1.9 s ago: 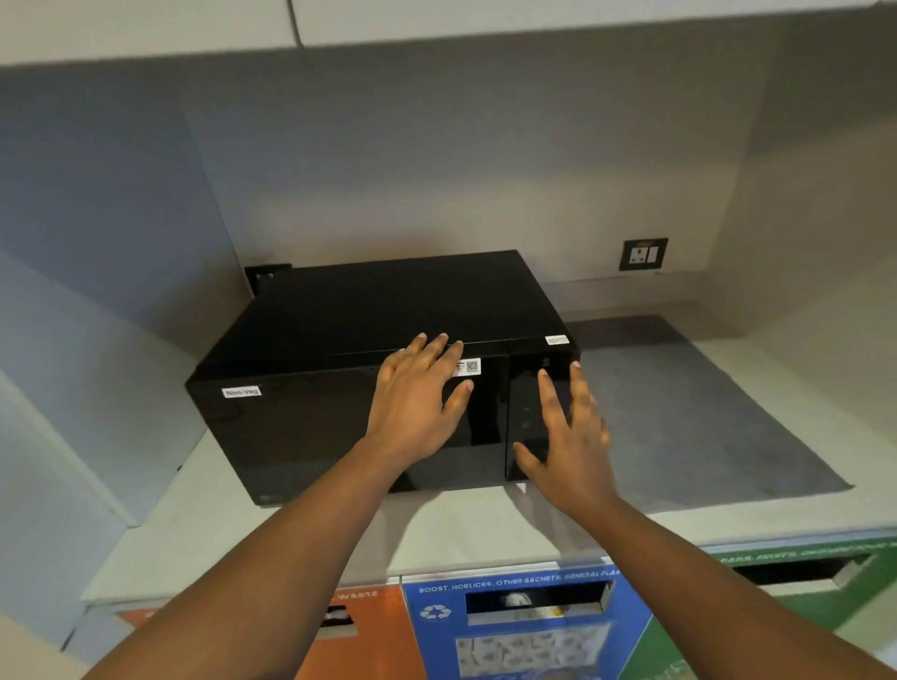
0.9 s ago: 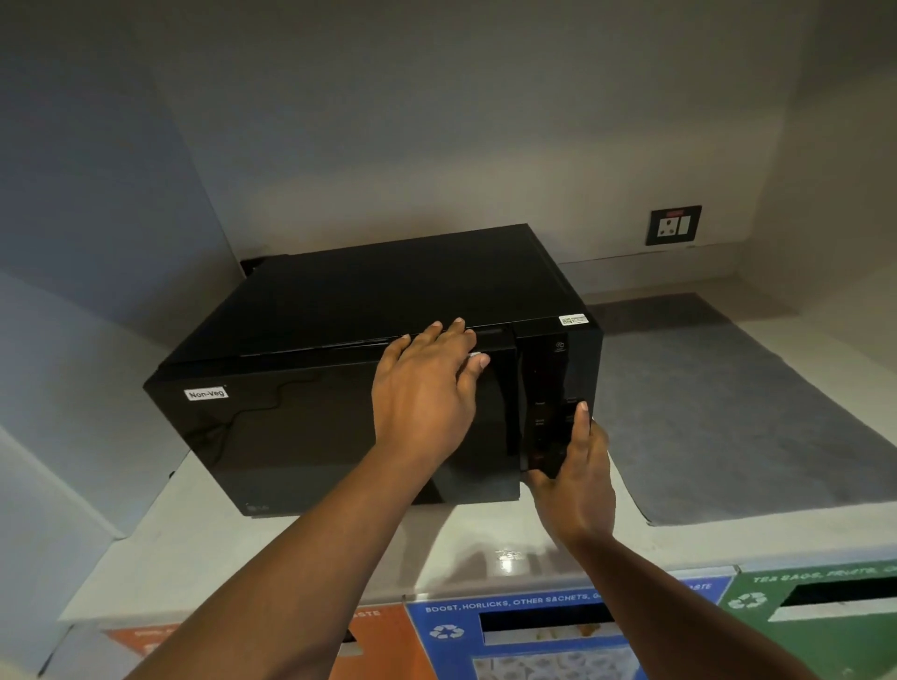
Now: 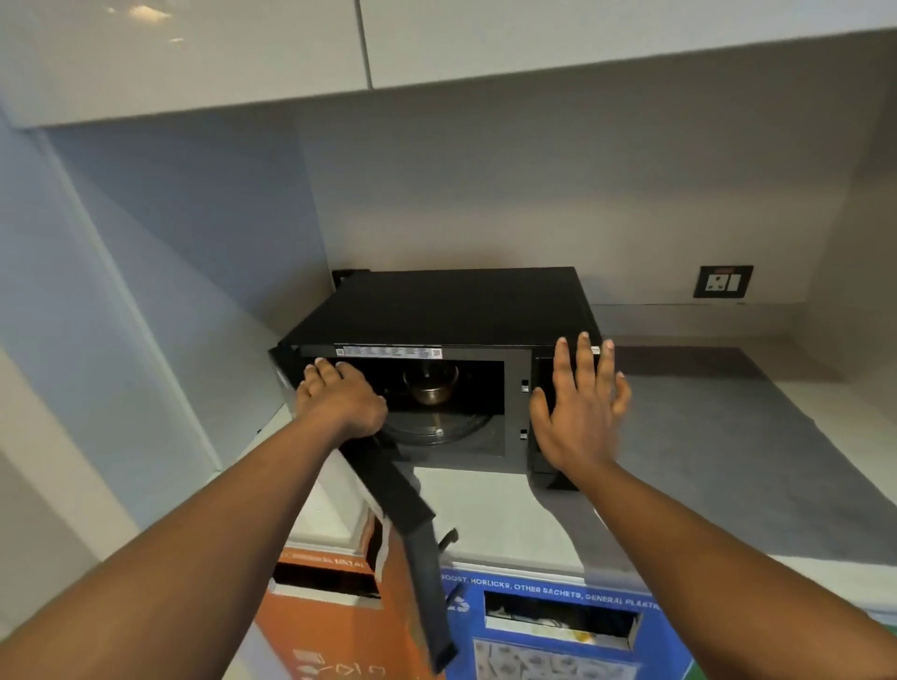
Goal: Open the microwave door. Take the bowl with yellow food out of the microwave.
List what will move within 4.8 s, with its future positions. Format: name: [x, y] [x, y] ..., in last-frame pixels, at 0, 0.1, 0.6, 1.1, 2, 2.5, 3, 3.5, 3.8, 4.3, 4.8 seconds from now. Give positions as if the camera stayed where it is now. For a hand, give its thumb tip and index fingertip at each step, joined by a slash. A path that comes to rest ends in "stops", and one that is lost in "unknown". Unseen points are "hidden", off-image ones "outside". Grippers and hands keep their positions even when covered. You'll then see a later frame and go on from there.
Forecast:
black microwave door: [378, 505] [360, 517] [251, 535] [239, 534] [251, 444] stops
glass bowl with yellow food: [430, 384] [430, 384] [430, 384] [430, 384] [430, 384] [430, 384] [435, 383] [428, 397] [428, 411] [455, 449] [615, 500]
left hand: [379, 395]/[336, 358] [365, 390]/[315, 356] [338, 371]/[287, 334] [336, 379]/[305, 324] [394, 413]/[388, 380] [402, 372]/[407, 370] [406, 366]/[418, 368] [406, 379]/[411, 374] [401, 393]/[412, 386] [428, 426]/[435, 416] [587, 467]/[590, 458]
right hand: [539, 389]/[566, 343] [532, 384]/[558, 344] [508, 372]/[534, 344] [507, 370]/[533, 341] [435, 427]/[449, 390] [454, 373]/[462, 366] [450, 367]/[448, 369] [444, 385]/[435, 386] [449, 395]/[444, 389] [488, 432]/[490, 421] [655, 476]/[642, 466]

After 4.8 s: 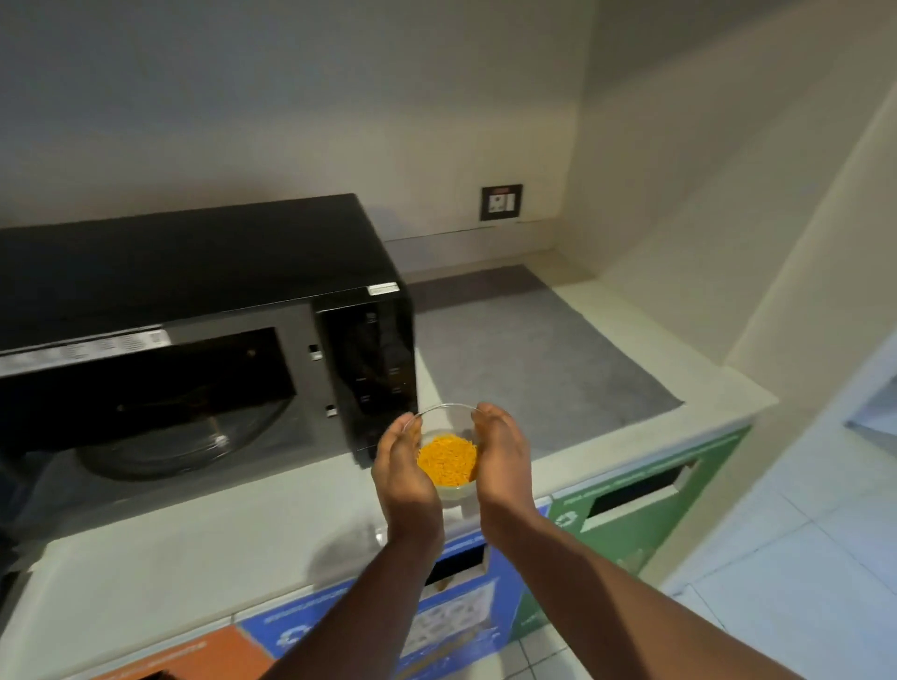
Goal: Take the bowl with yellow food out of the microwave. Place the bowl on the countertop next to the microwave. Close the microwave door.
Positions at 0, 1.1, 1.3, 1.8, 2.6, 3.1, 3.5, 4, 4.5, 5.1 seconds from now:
black microwave door: outside outside outside outside outside outside outside [189, 496] [156, 449] [154, 445]
glass bowl with yellow food: [448, 454] [549, 362] stops
left hand: [412, 429]/[414, 417] [521, 345]/[514, 338] [517, 353]/[510, 346] [502, 279]/[491, 252] [178, 311]/[175, 289] outside outside outside [110, 361]/[78, 297] [115, 359]/[80, 297]
right hand: [482, 416]/[467, 407] [574, 345]/[575, 336] [573, 348]/[583, 334] [484, 314]/[493, 296] [378, 288]/[379, 265] stops

